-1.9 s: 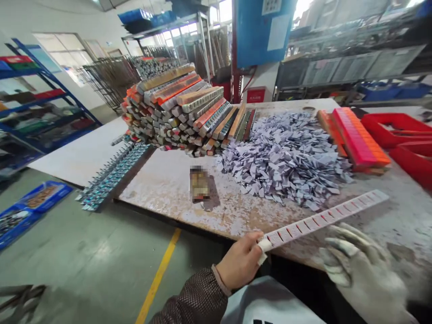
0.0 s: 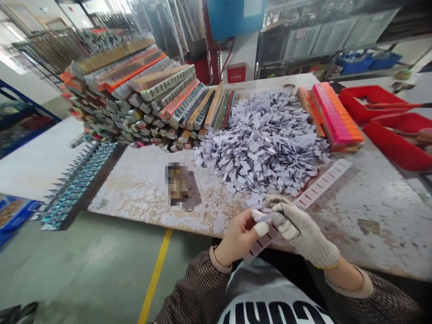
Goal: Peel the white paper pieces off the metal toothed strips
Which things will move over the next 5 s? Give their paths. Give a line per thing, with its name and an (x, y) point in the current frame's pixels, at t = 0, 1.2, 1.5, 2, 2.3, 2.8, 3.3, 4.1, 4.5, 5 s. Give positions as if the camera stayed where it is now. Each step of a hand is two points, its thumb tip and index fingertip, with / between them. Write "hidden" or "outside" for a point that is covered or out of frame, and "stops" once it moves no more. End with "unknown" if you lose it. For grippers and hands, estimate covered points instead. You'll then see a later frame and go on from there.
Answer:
orange and white slotted strip: (298, 206) (303, 198) (298, 204) (299, 202) (299, 201) (294, 202) (296, 203) (298, 203) (300, 197) (299, 202)
folded white paper piece: (262, 217) (266, 235) (260, 245) (262, 247) (263, 243) (260, 241) (262, 241) (263, 244) (261, 239) (263, 243)
left hand: (272, 228)/(266, 226) (263, 241)/(248, 253) (262, 260)/(251, 266) (260, 251)/(255, 246) (258, 247)/(256, 240) (261, 247)/(257, 239) (261, 249)/(255, 243) (261, 247)/(255, 240) (259, 247)/(255, 243) (261, 250)/(255, 245)
right hand: (274, 215)/(270, 216) (284, 227)/(271, 215) (277, 242)/(265, 235) (273, 244)/(267, 239) (270, 238)/(261, 228) (266, 236)/(260, 232) (266, 235)/(261, 235) (272, 239)/(273, 241) (262, 233)/(261, 236) (266, 234)/(271, 234)

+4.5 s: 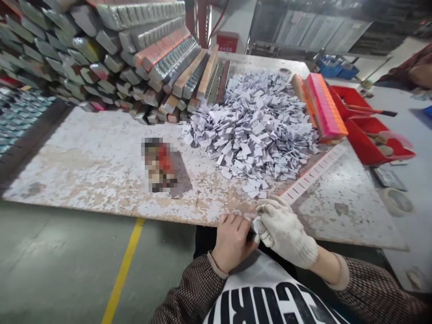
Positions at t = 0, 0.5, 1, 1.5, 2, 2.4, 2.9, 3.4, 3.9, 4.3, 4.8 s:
orange and white slotted strip: (302, 184) (300, 190) (302, 187) (303, 189) (310, 189) (304, 191) (301, 189) (298, 187) (302, 192) (306, 188) (309, 187)
folded white paper piece: hidden hidden hidden (278, 181) (276, 218) (279, 219) (269, 222) (264, 225) hidden hidden hidden
folded white paper piece: hidden hidden hidden hidden hidden hidden hidden hidden hidden (251, 194) (285, 210)
left hand: (254, 233)/(250, 230) (256, 236)/(251, 232) (251, 241)/(249, 230) (259, 239)/(252, 226) (276, 221)/(272, 227) (267, 234)/(257, 216) (267, 242)/(256, 225) (265, 241)/(255, 227) (224, 177)/(228, 175) (253, 197)/(247, 196) (270, 221)/(265, 210)
right hand: (261, 220)/(259, 224) (265, 221)/(269, 221) (250, 183)/(250, 179) (284, 185)/(275, 177) (279, 221)/(275, 210) (291, 216)/(289, 218) (278, 217)/(277, 219) (268, 221)/(268, 222) (281, 220)/(280, 219) (282, 211)/(281, 204) (294, 212)/(293, 214)

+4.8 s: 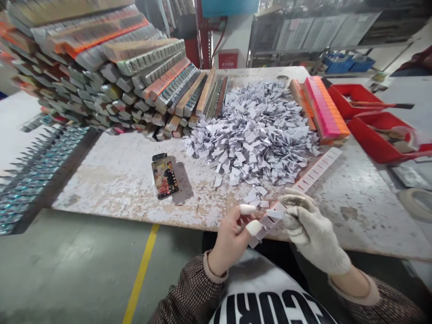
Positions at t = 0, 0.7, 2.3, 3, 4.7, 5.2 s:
folded white paper piece: (275, 214) (267, 223) hidden hidden hidden hidden
left hand: (259, 224)/(256, 215) (265, 249)/(255, 229) (265, 227)/(258, 218) (254, 248)/(254, 230) (272, 224)/(271, 222) (264, 255)/(254, 222)
right hand: (285, 216)/(282, 218) (263, 227)/(265, 213) unknown

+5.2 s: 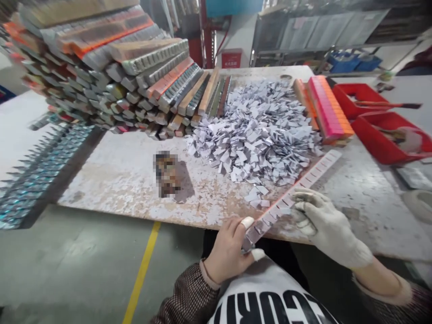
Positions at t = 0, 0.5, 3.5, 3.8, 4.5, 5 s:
orange and white slotted strip: (292, 196) (292, 198) hidden hidden (284, 207) (283, 208)
folded white paper piece: hidden hidden (273, 213) (276, 212) (281, 210) hidden
left hand: (264, 253)/(254, 221) (255, 242)/(254, 225) (270, 216)/(266, 210) (252, 207)/(256, 200) (254, 204)/(260, 197) (263, 204)/(262, 202)
right hand: (297, 210)/(295, 213) (292, 208)/(288, 206) unknown

